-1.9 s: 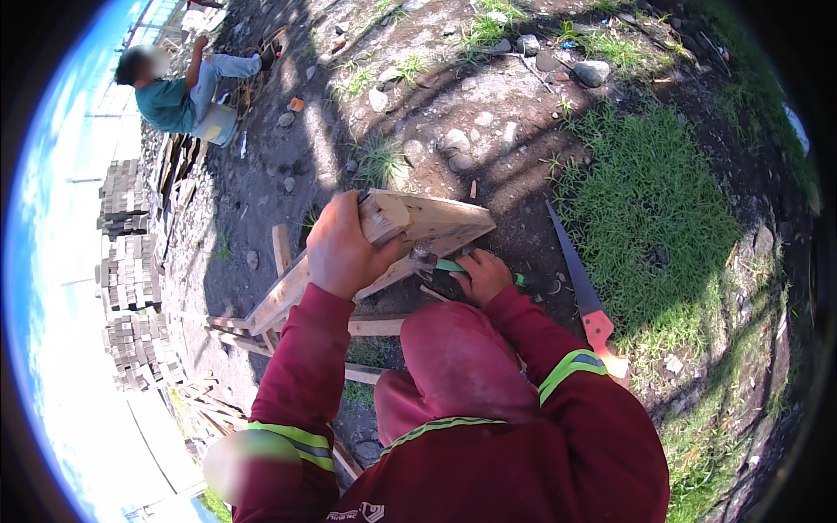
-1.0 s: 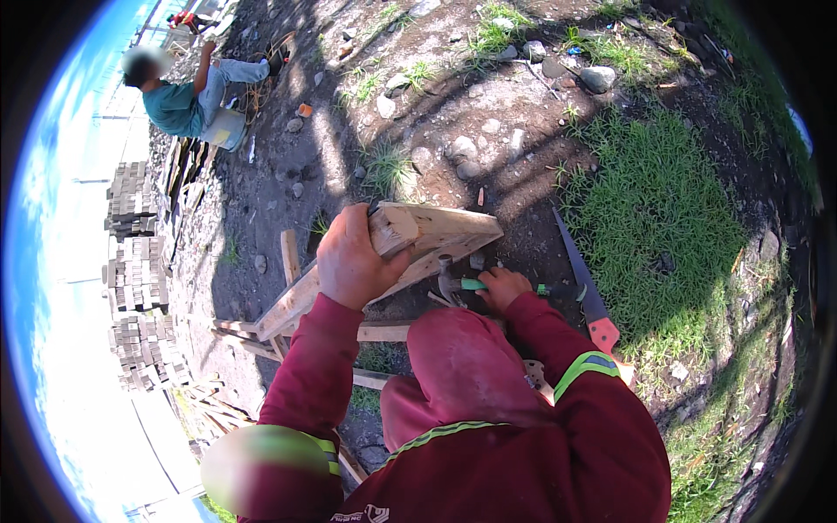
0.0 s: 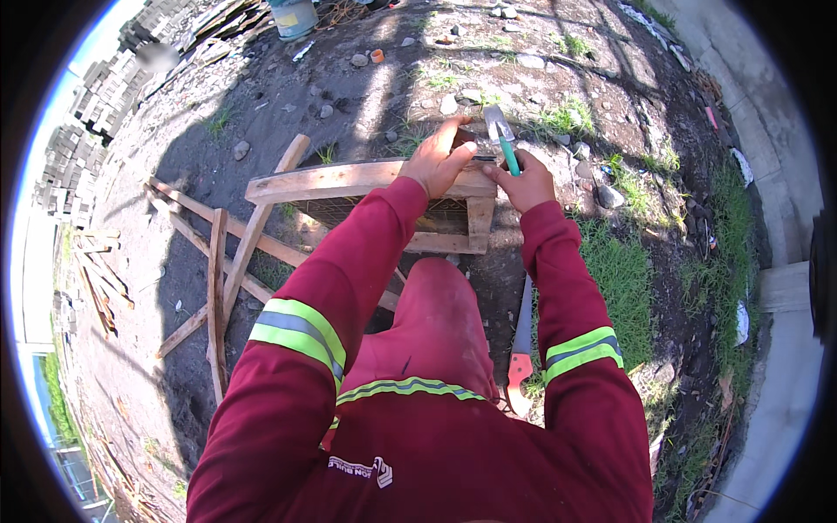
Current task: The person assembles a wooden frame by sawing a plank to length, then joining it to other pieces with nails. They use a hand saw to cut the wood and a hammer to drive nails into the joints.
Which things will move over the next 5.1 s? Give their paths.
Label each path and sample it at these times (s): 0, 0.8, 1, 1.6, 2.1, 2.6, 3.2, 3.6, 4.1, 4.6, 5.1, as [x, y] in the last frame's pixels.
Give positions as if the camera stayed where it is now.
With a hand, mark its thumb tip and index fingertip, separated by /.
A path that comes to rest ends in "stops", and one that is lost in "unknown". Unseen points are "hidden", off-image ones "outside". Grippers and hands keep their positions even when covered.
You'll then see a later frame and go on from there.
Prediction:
claw hammer with green handle: [509, 156] [543, 128] [538, 129] [503, 149] [498, 158] [499, 157] [507, 173] [512, 180] [559, 267] [576, 224] [608, 174]
wooden frame with black plywood panel: [379, 207] [396, 192] [392, 191] [393, 206] [390, 209] [385, 211] stops
small metal nail: hidden hidden hidden hidden hidden hidden [454, 152] [475, 170] [480, 163] [482, 165] [487, 161]
left hand: [471, 146]/[464, 121] [307, 454]/[316, 454] [346, 451]/[347, 443] [467, 353]/[477, 345] [479, 390]/[479, 383] [493, 348]/[495, 341] [464, 153]/[460, 134] [476, 167]/[479, 167] [484, 171]/[493, 172] [490, 172]/[492, 172] [497, 177]/[494, 167]
right hand: [485, 168]/[505, 170] [526, 134]/[536, 138] [522, 136]/[531, 141] [481, 155]/[498, 146] [477, 169]/[497, 165] [480, 171]/[502, 162] [490, 182]/[505, 193] [503, 183]/[508, 191] [544, 291]/[544, 295] [558, 257]/[557, 263] [578, 226]/[573, 230]

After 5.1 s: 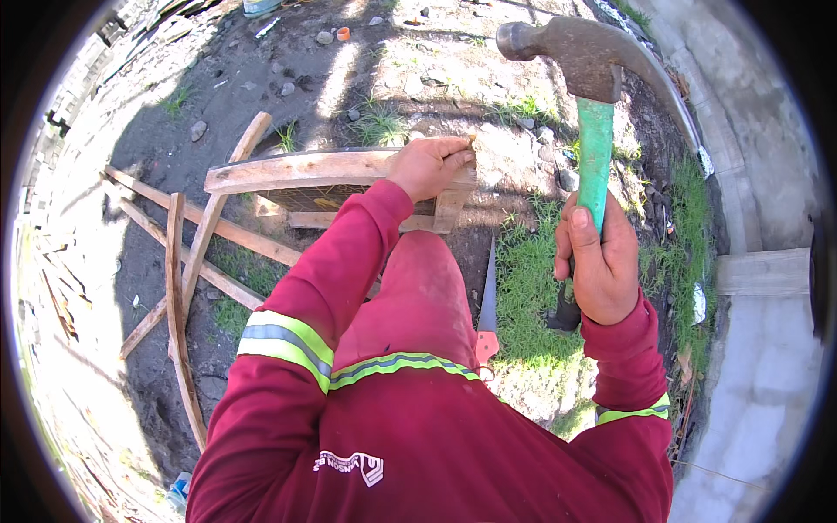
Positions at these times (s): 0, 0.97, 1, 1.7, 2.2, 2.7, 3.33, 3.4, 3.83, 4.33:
claw hammer with green handle: [594, 163] [543, 193] [545, 197] [585, 173] [776, 200] [596, 150] [795, 176] [791, 216] [791, 182] [615, 185]
left hand: [470, 158]/[466, 148] [471, 160]/[467, 153] [472, 161]/[468, 154] [444, 186]/[426, 152] [442, 184]/[429, 144] [445, 185]/[429, 150] [447, 186]/[431, 154] [446, 186]/[430, 154] [446, 187]/[433, 152] [440, 195]/[424, 155]
right hand: [564, 210]/[555, 213] [567, 212]/[565, 221] [555, 216]/[558, 227] [559, 214]/[560, 217] [707, 198]/[676, 194] [599, 191]/[594, 203] unknown

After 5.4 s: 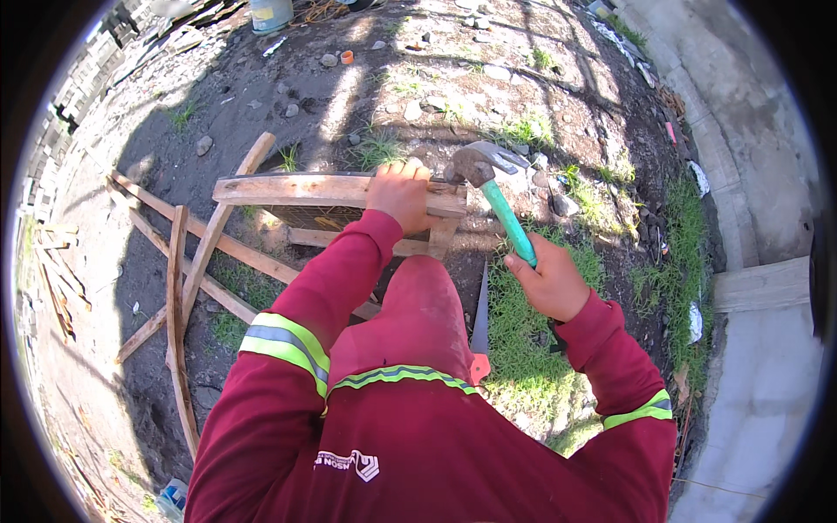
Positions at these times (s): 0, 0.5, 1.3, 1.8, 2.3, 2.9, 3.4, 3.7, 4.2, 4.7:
claw hammer with green handle: [511, 229] [654, 214] [765, 195] [701, 157] [583, 246] [507, 298] [503, 273] [495, 257] [561, 246] [755, 309]
wooden frame with black plywood panel: [348, 213] [344, 213] [343, 213] [343, 213] [349, 214] [384, 224] [368, 214] [351, 217] stops
left hand: [432, 216]/[420, 179] [444, 214]/[429, 183] [443, 217]/[429, 184] [445, 214]/[431, 185] [435, 221]/[424, 183] [410, 220]/[398, 185] [418, 223]/[403, 188] [428, 226]/[411, 191] [439, 223]/[426, 189] [438, 221]/[427, 191]
right hand: [515, 257]/[526, 254] [631, 196]/[621, 189] [720, 209]/[710, 209] [671, 205]/[666, 210] [552, 277]/[556, 275] [489, 318]/[492, 320] [484, 295]/[489, 301] [493, 280]/[503, 286] [664, 257]/[637, 257] unknown

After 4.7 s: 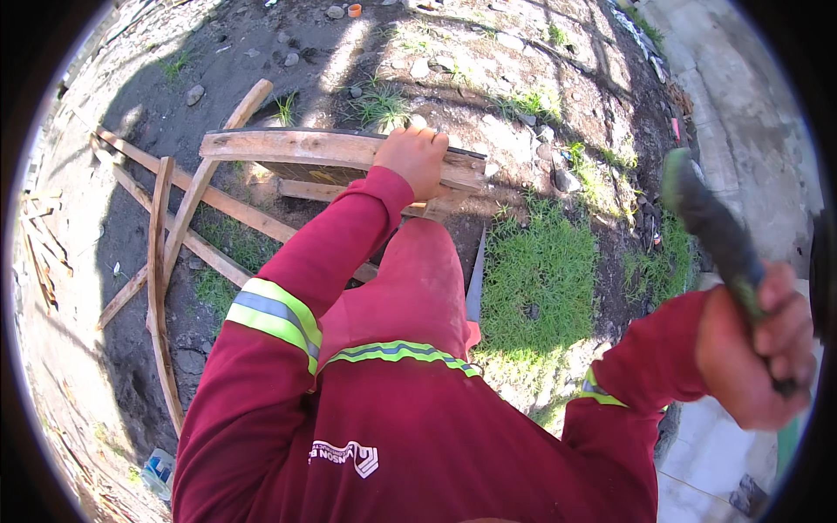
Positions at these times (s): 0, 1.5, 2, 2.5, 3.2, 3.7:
claw hammer with green handle: [765, 327] [473, 289] [590, 154] [613, 73] [331, 174] [547, 211]
wooden frame with black plywood panel: [345, 171] [367, 121] [406, 124] [412, 138] [424, 182] [436, 163]
left hand: [444, 183]/[435, 150] [337, 76]/[316, 35] [246, 101]/[223, 51] [283, 155]/[269, 141] [364, 200]/[328, 156] [352, 194]/[330, 154]

